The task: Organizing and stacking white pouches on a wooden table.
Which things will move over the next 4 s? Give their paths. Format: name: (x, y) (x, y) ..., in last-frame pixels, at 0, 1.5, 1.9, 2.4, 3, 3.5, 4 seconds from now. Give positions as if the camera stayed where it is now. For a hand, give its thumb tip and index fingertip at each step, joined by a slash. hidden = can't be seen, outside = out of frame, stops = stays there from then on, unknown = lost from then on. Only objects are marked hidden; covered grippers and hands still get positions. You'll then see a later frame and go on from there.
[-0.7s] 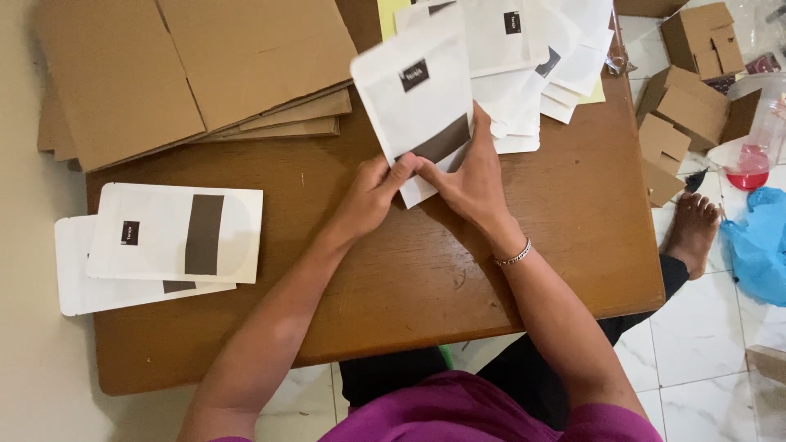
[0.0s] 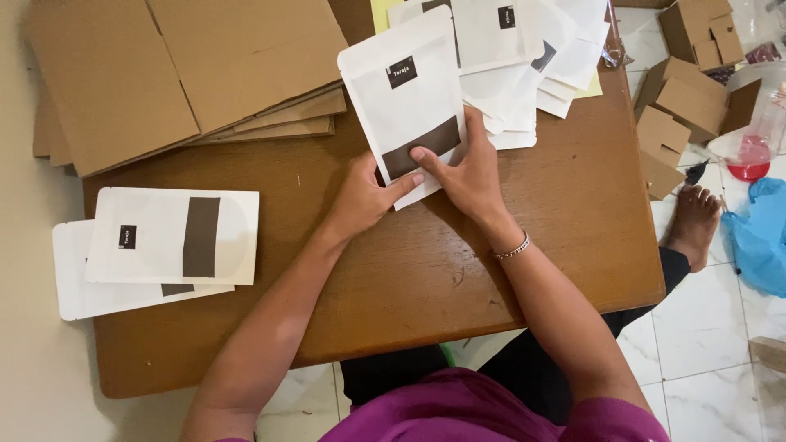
white pouch with black label and dark window: (407, 106) (426, 108) (413, 97) (415, 101) (393, 100) (400, 109) (406, 112)
left hand: (422, 180)/(415, 158) (406, 155)/(393, 116) (390, 140)/(373, 106) (398, 146)/(383, 124) (401, 146)/(381, 115) (384, 144)/(381, 116) (417, 159)/(376, 109)
right hand: (413, 149)/(448, 106) (402, 150)/(474, 83) (455, 126)/(448, 108) (462, 131)/(452, 123) (453, 132)/(442, 117) (428, 144)/(442, 126) (455, 129)/(442, 139)

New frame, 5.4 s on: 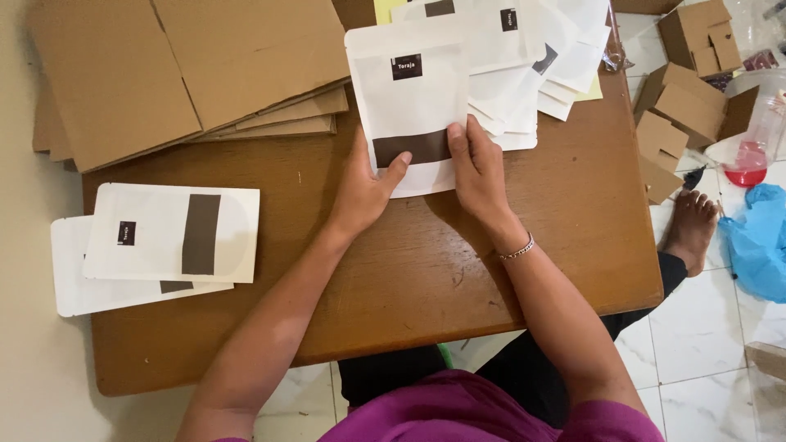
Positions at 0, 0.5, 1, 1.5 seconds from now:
left hand: (406, 156)/(385, 111) (406, 149)/(388, 111) (386, 143)/(374, 102) (399, 150)/(380, 112)
right hand: (458, 132)/(447, 134) (456, 131)/(449, 143) (426, 150)/(440, 132) (434, 140)/(434, 128)

